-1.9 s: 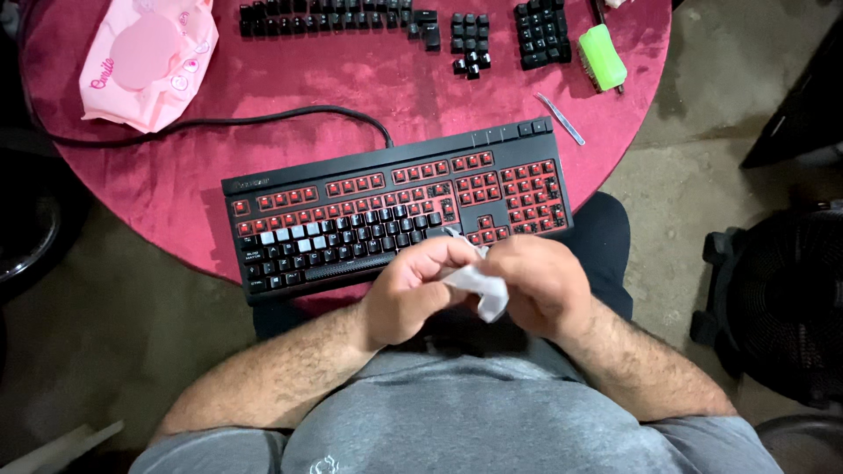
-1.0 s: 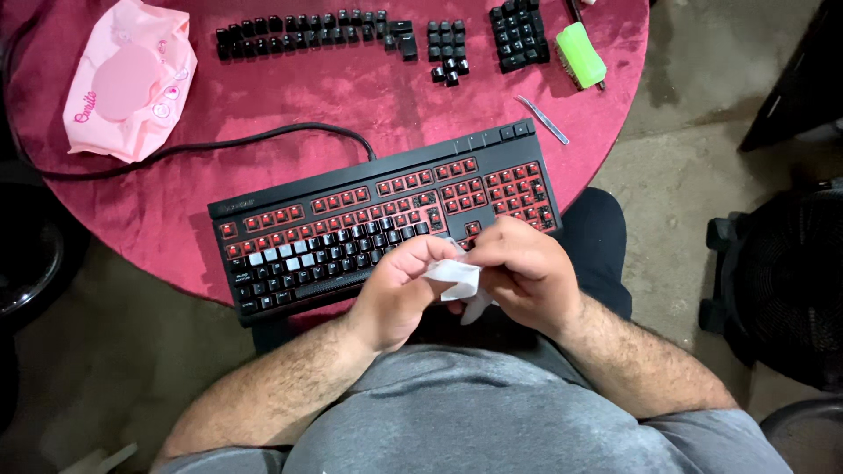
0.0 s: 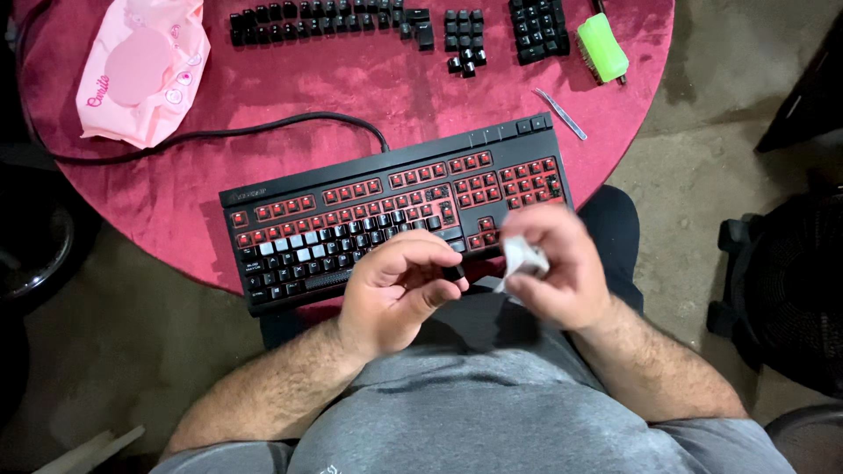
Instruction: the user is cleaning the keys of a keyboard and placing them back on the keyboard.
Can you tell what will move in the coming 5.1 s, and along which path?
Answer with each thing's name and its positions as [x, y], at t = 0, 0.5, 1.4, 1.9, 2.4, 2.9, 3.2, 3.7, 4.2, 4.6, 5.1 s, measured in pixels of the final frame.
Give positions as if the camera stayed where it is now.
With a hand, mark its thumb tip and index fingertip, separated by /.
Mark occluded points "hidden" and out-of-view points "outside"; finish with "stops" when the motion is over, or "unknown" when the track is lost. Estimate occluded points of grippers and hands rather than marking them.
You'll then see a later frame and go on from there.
white wet wipe: [522, 259] [509, 273] [487, 299] [490, 279] [499, 276] [497, 277] [495, 279] [502, 277] [503, 278] [503, 276] [512, 253]
black keycap: [452, 273] [464, 290] hidden hidden hidden hidden hidden [412, 209] stops
left hand: [461, 293]/[457, 261] [481, 309]/[465, 278] [457, 302]/[467, 287] [416, 215]/[410, 215] [415, 213]/[408, 217] [412, 214]/[404, 217] [412, 212]/[406, 217] [399, 220]/[390, 180] [425, 265]/[409, 207] [426, 271]/[414, 216] [405, 92]/[406, 64]
right hand: [501, 288]/[503, 232] [472, 294]/[462, 276] [462, 302]/[465, 304] [465, 294]/[465, 285] [473, 290]/[470, 280] [471, 290]/[469, 280] [470, 296]/[469, 282] [474, 291]/[473, 282] [477, 292]/[475, 281] [477, 290]/[477, 279] [507, 266]/[506, 219]

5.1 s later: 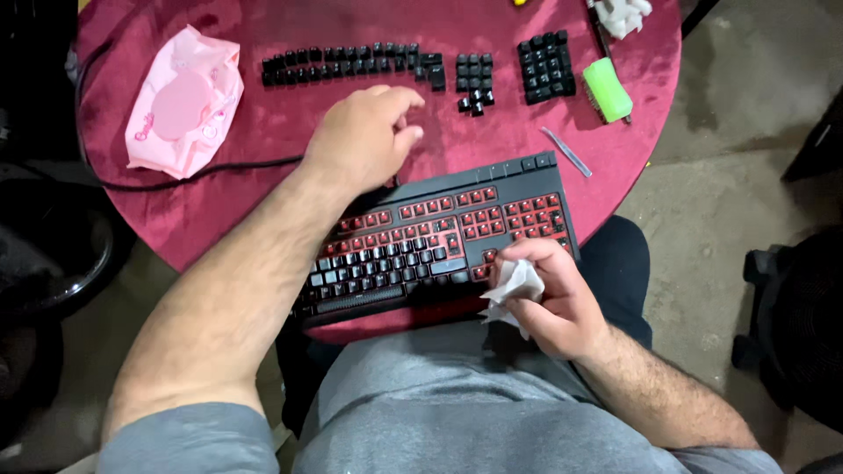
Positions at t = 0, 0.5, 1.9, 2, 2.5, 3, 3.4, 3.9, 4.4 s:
white wet wipe: [514, 288] [530, 268] [351, 298] [357, 292] [370, 286] [477, 280] [554, 284] [502, 310] [437, 336]
black keycap: [420, 74] [416, 91] [205, 341] [201, 339] [295, 334] [422, 301] [509, 261] hidden hidden
left hand: [417, 133]/[419, 106] [414, 103]/[409, 90] [237, 350]/[245, 324] [234, 348]/[243, 322] [314, 347]/[321, 322] [426, 318]/[426, 288] [510, 267]/[507, 241] [505, 311]/[497, 278] [433, 310]/[433, 299]
right hand: [509, 300]/[508, 255] [524, 270]/[523, 243] [342, 297]/[344, 230] [343, 290]/[354, 230] [400, 287]/[387, 258] [537, 281]/[518, 268] [606, 278]/[592, 263] [509, 336]/[527, 286] [449, 328]/[444, 322]

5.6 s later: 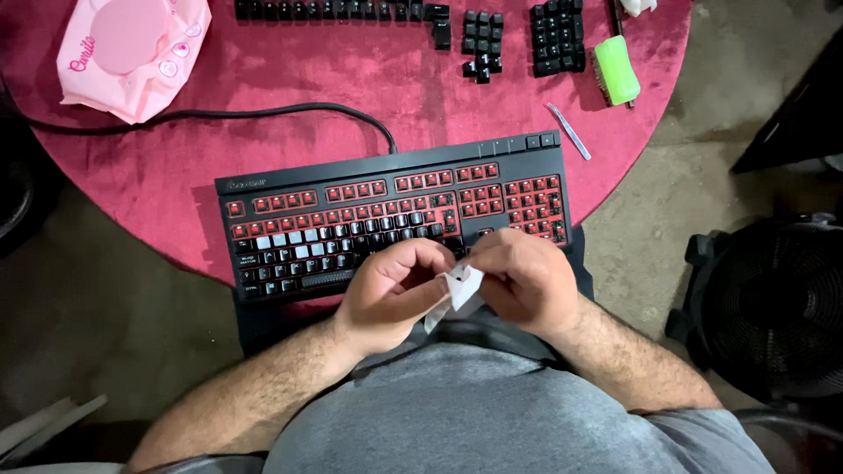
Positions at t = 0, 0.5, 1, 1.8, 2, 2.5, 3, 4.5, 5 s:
left hand: [457, 278]/[453, 280] [455, 264]/[461, 267] [458, 262]/[453, 267] [452, 269]/[454, 264] [460, 282]/[453, 259] [482, 307]/[465, 273] [460, 280]/[445, 267] [471, 296]/[454, 268] [475, 309]/[458, 278]
right hand: [472, 266]/[461, 266] [458, 284]/[453, 265] [456, 279]/[460, 256] [468, 285]/[472, 266] [463, 293]/[461, 268] [461, 309]/[462, 283] [468, 300]/[471, 286] [468, 293]/[471, 286] [467, 311]/[467, 291]

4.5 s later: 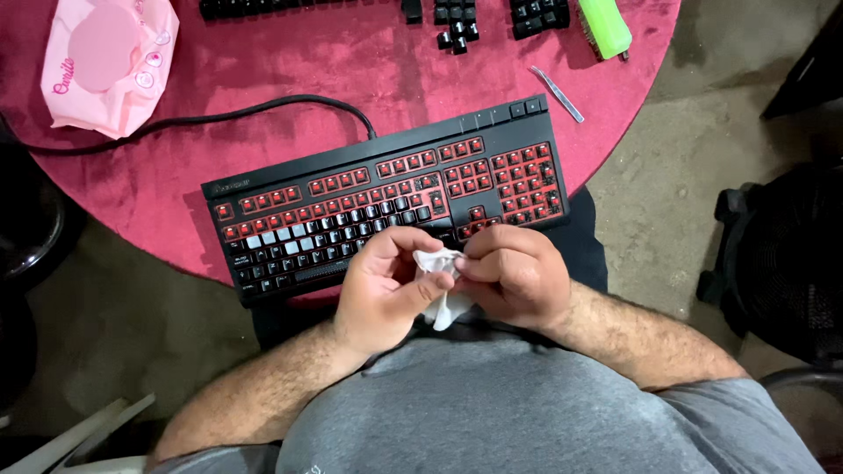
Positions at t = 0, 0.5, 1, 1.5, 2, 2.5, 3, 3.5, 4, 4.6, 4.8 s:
white wet wipe: [443, 282] [442, 287] [439, 302] [441, 298] [455, 283] [454, 276] [447, 275] [450, 285] [451, 269] [458, 269] [446, 276]
left hand: [457, 277]/[440, 250] [461, 289]/[443, 260] [445, 282]/[434, 270] [459, 293]/[447, 261] [453, 290]/[450, 243] [454, 277]/[444, 254] [445, 273]/[442, 243] [443, 272]/[429, 249] [460, 301]/[440, 242] [447, 278]/[439, 255] [452, 267]/[444, 259]
right hand: [455, 274]/[458, 266] [452, 293]/[452, 272] [442, 300]/[440, 276] [460, 279]/[449, 285] [471, 266]/[465, 263] [460, 283]/[456, 273] [447, 292]/[452, 257] [469, 276]/[463, 261] [468, 258]/[461, 256] [484, 240]/[476, 239] [461, 260]/[455, 253]

